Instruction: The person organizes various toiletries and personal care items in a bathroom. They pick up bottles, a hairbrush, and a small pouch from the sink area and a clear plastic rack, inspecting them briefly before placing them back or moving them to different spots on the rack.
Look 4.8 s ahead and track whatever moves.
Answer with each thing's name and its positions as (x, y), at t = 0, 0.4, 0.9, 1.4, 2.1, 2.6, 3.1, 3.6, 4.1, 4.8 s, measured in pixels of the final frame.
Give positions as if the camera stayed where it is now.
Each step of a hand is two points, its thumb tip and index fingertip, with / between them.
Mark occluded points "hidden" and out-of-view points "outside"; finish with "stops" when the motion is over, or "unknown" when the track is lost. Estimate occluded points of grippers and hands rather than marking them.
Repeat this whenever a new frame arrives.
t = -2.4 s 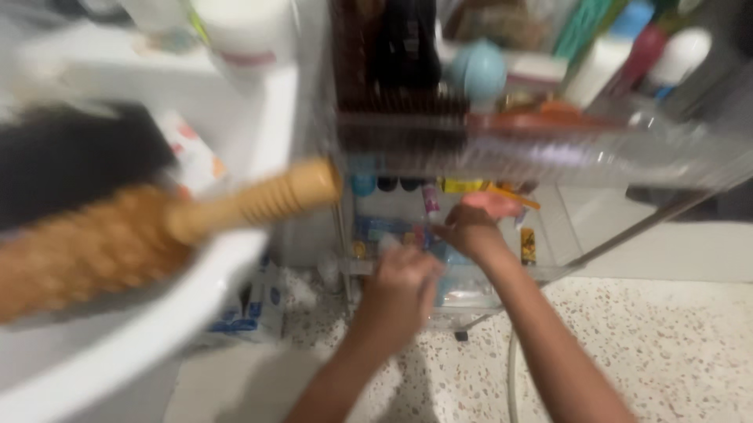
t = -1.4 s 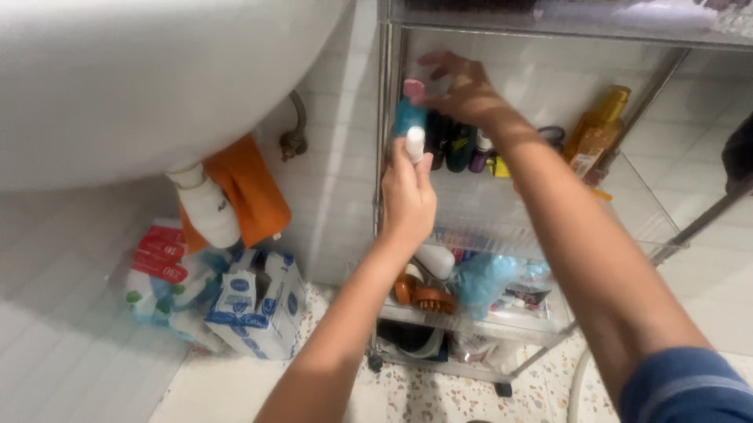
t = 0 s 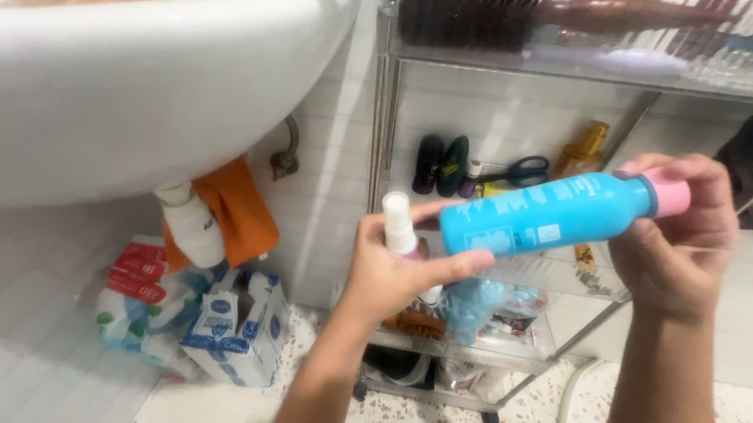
blue bottle with pink cap: (553, 214) (538, 221) (473, 205) (474, 209) (467, 221) (459, 223) (463, 237) (519, 215) (491, 252) (460, 239)
small pink spray bottle with white cap: (401, 233) (400, 264) (400, 304) (405, 306) (397, 298) (390, 294) (389, 287) (386, 287) (389, 293) (387, 327)
left hand: (482, 261)/(466, 206) (490, 284)/(453, 251) (488, 282)/(440, 273) (493, 284)/(445, 271) (476, 286)/(441, 276) (468, 283)/(435, 276) (429, 277)/(447, 282) (418, 287)/(442, 261) (446, 297)/(451, 255) (476, 322)/(440, 269)
right hand: (640, 226)/(670, 192) (614, 173)/(623, 109) (540, 242)/(542, 141) (513, 243)/(536, 133) (545, 206)/(534, 118) (525, 137)/(487, 126) (515, 139)/(508, 149) (603, 105)/(591, 138) (559, 147)/(556, 158) (547, 136)/(504, 117)

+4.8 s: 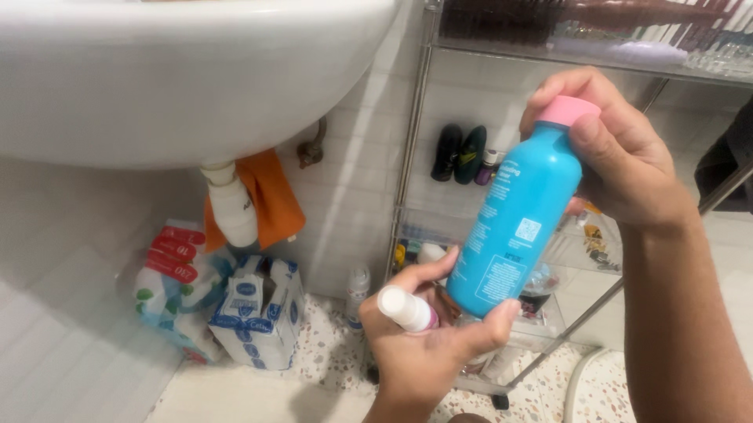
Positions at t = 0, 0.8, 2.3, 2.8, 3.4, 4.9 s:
blue bottle with pink cap: (518, 216) (492, 219) (487, 224) (486, 225) (499, 229) (632, 150)
small pink spray bottle with white cap: (412, 311) (402, 320) (403, 311) (403, 312) (424, 314) (394, 301)
left hand: (503, 308)/(465, 256) (492, 311)/(453, 272) (488, 314)/(445, 274) (487, 313)/(447, 274) (517, 323)/(472, 281) (462, 292)/(456, 283)
right hand: (585, 124)/(539, 104) (540, 127)/(496, 113) (521, 137)/(483, 125) (518, 139)/(484, 130) (528, 139)/(492, 132) (543, 180)/(532, 194)

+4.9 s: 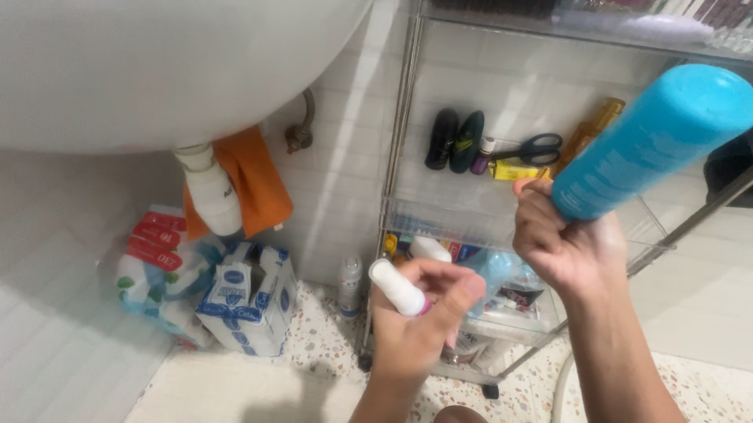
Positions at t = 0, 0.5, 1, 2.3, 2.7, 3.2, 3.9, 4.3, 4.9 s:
blue bottle with pink cap: (647, 143) (528, 212) (462, 280) hidden hidden hidden hidden hidden hidden
small pink spray bottle with white cap: (404, 293) (382, 293) (405, 306) hidden (419, 167) (433, 133) (451, 131) (460, 157) (464, 155)
black Nivea roll-on deodorant: (441, 139) (441, 139) (441, 139) (441, 139) (450, 124) (536, 114) (579, 87) (609, 87) (628, 91)
left hand: (473, 284)/(466, 276) (452, 281)/(438, 267) (463, 315)/(421, 248) (273, 381)/(254, 385) (442, 176)/(439, 156) (471, 166)/(449, 140) (504, 152)/(485, 141) (485, 131)/(503, 148) (490, 138)/(514, 139)
right hand: (555, 174)/(543, 188) (634, 184)/(609, 204) (493, 234)/(497, 246) (452, 119)/(455, 94) (435, 140)/(432, 106) (500, 108)/(513, 85) (517, 87)/(523, 68) (534, 87)/(529, 78) (535, 76)/(533, 71)

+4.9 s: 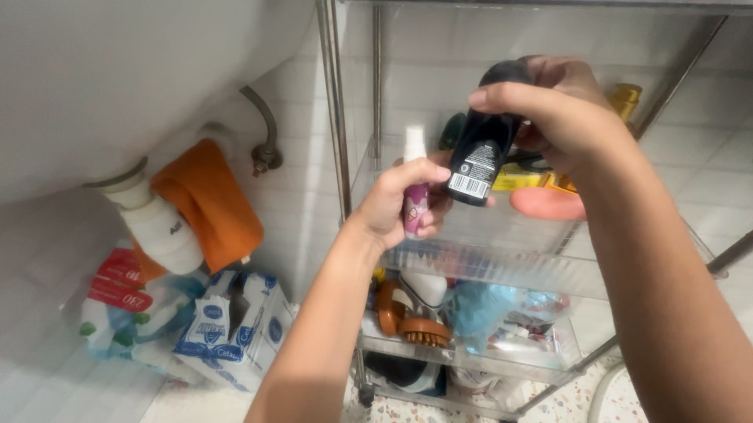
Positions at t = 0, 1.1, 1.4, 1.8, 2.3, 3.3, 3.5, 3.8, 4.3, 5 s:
small pink spray bottle with white cap: (415, 188) (418, 187) (418, 185) (397, 157) (389, 164) (392, 164) (391, 164) (393, 183) (381, 199) (380, 196)
black Nivea roll-on deodorant: (487, 135) hidden hidden hidden (404, 123) (402, 129) (429, 121) (430, 121) (403, 141) (408, 124)
dark green roll-on deodorant: (452, 132) (452, 132) (452, 132) (452, 132) (452, 132) (452, 132) (452, 132) (452, 132) (452, 132) (449, 152)
left hand: (439, 169)/(473, 167) (436, 176)/(478, 166) (442, 181)/(469, 167) (462, 193)/(449, 169) (462, 170)/(420, 154) (453, 168)/(410, 148) (459, 165)/(403, 126) (431, 160)/(409, 158) (394, 179)/(400, 187) (399, 178)/(400, 189)
right hand: (484, 98)/(489, 90) (471, 96)/(493, 78) (479, 96)/(493, 88) (521, 104)/(483, 77) (498, 110)/(477, 95) (489, 122)/(473, 96) (512, 128)/(491, 88) (470, 123)/(486, 86) (396, 140)/(422, 127) (451, 149)/(465, 136)

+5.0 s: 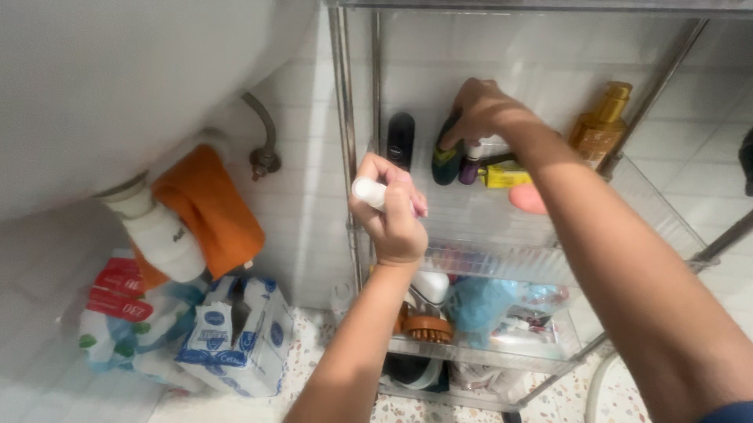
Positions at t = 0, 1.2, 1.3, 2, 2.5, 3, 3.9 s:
small pink spray bottle with white cap: (379, 196) (429, 178) (431, 177) (426, 172) (429, 174) (428, 177) (427, 183)
dark green roll-on deodorant: (448, 149) (548, 148) (549, 130) (486, 116) (486, 123) (494, 125) (511, 130)
left hand: (397, 177)/(398, 188) (498, 211)/(484, 166) (497, 209)/(480, 163) (496, 198)/(463, 170) (497, 199)/(459, 173) (501, 202)/(465, 172) (494, 209)/(460, 175)
right hand: (445, 147)/(459, 134) (562, 158)/(587, 138) (568, 137)/(606, 102) (536, 158)/(545, 101) (519, 166)/(540, 106) (505, 165)/(540, 108) (520, 169)/(548, 108)

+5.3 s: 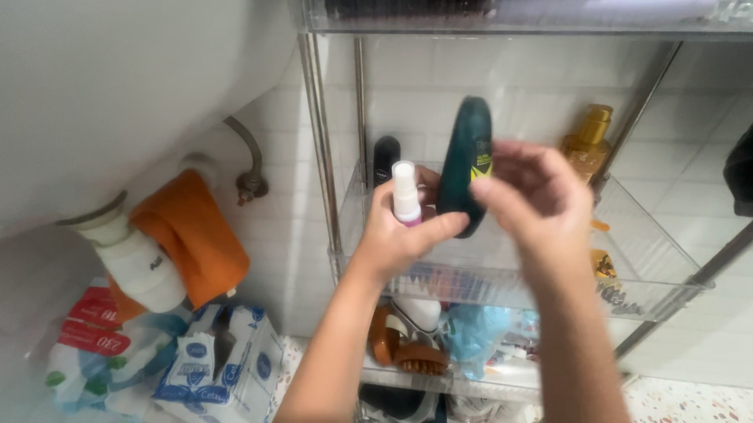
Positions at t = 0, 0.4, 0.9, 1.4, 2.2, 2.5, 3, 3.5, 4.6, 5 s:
small pink spray bottle with white cap: hidden (385, 217) (370, 211) (366, 208) (388, 193) (421, 193) stops
dark green roll-on deodorant: (466, 167) (474, 197) (421, 179) (415, 170) (402, 175) stops
black-handled scissors: hidden hidden (494, 191) (494, 191) (494, 191) (494, 191) (494, 191) (502, 192) (499, 176) (610, 212)
left hand: (465, 222)/(455, 193) (449, 211)/(454, 203) (386, 172)/(380, 173) (401, 172)/(411, 165) (404, 184)/(366, 163) (401, 181)/(362, 163) (408, 182)/(371, 162) (415, 181)/(375, 161) (429, 199)/(399, 169) (435, 230)/(415, 201)
right hand: (476, 183)/(492, 147) (491, 174)/(475, 150) (423, 172)/(428, 160) (414, 181)/(416, 156) (419, 174)/(414, 165) (440, 173)/(444, 161) (451, 180)/(462, 165) (461, 192)/(458, 178) (515, 171)/(521, 158) (631, 222)/(642, 208)

